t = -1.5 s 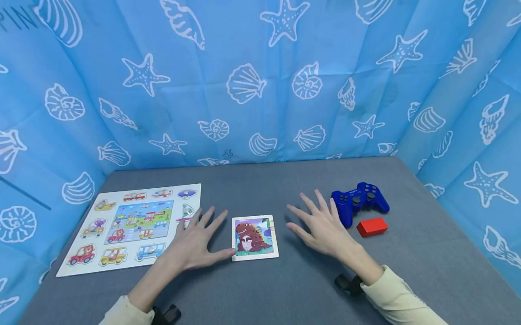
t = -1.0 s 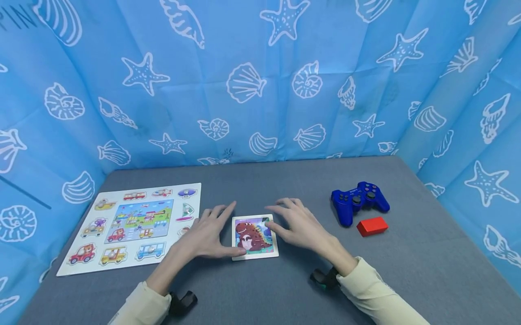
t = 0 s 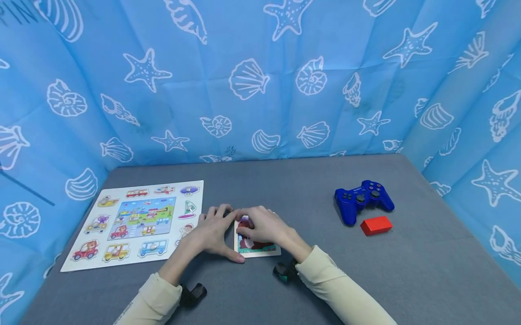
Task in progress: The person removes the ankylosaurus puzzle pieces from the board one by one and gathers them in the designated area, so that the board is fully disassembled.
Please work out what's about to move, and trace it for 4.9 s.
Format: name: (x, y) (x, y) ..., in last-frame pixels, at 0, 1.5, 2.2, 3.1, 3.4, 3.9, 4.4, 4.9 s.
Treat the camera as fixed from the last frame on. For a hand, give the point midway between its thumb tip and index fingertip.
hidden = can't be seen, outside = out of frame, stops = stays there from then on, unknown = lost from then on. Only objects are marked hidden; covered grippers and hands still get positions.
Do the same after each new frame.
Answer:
purple and red corner puzzle piece: (243, 223) (243, 223) (245, 223) (243, 224) (242, 224) (242, 223) (252, 219) (276, 210)
right hand: (241, 225) (243, 225) (243, 222) (246, 223) (246, 222) (245, 221) (257, 216) (281, 211)

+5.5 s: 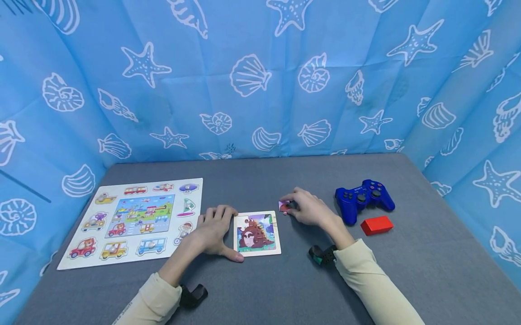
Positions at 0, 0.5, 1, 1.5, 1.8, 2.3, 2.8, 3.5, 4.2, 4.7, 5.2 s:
right hand: (289, 207) (284, 203) (262, 209) (250, 220) (250, 223) (252, 225) stops

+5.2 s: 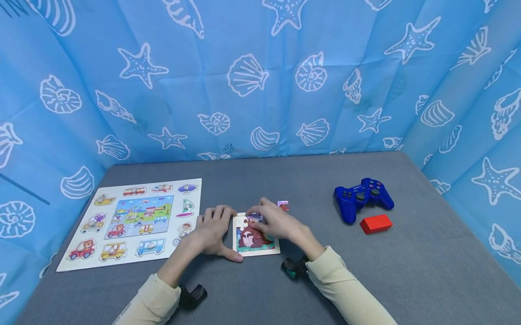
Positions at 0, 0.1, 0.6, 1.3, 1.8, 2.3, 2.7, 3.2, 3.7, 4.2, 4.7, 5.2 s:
purple and red edge puzzle piece: (256, 218) (255, 217) (255, 217) (282, 205) (303, 204) (296, 204) stops
right hand: (253, 221) (253, 221) (253, 219) (283, 206) (304, 204) (297, 205) stops

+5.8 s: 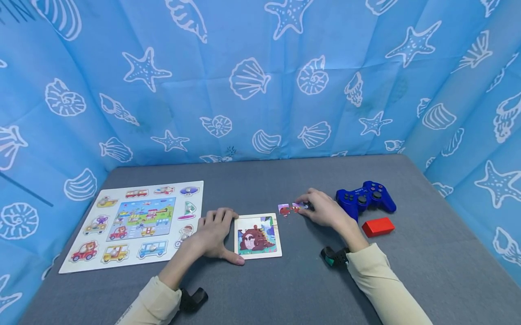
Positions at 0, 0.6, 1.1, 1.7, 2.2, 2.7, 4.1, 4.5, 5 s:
right hand: (303, 208) (296, 207) (282, 214) (267, 226) (267, 229) (267, 229) (266, 225) (267, 225) (270, 223)

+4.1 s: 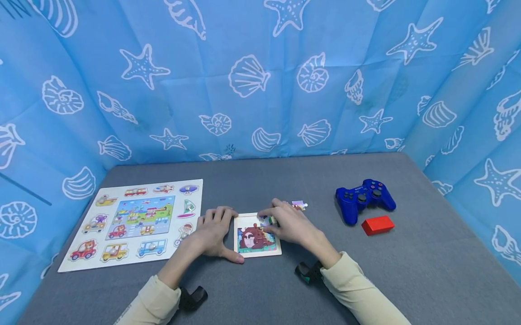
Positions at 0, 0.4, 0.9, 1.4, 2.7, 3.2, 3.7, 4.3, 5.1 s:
purple and green corner puzzle piece: (267, 221) (267, 221) (267, 221) (267, 221) (304, 205) (312, 207) stops
right hand: (266, 224) (267, 224) (270, 221) (269, 221) (306, 204) (315, 206) (317, 204) (318, 203) (279, 215)

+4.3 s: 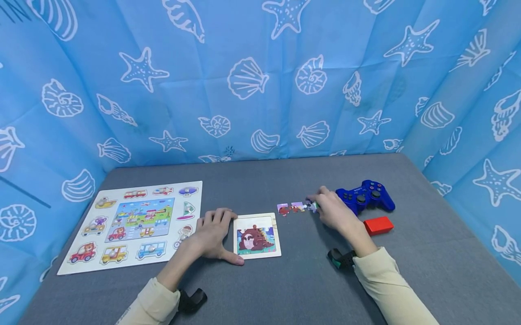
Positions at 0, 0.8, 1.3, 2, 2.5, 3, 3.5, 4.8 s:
right hand: (317, 204) (278, 216) (251, 228) (242, 237) (243, 238) (244, 238) (244, 238) (248, 232)

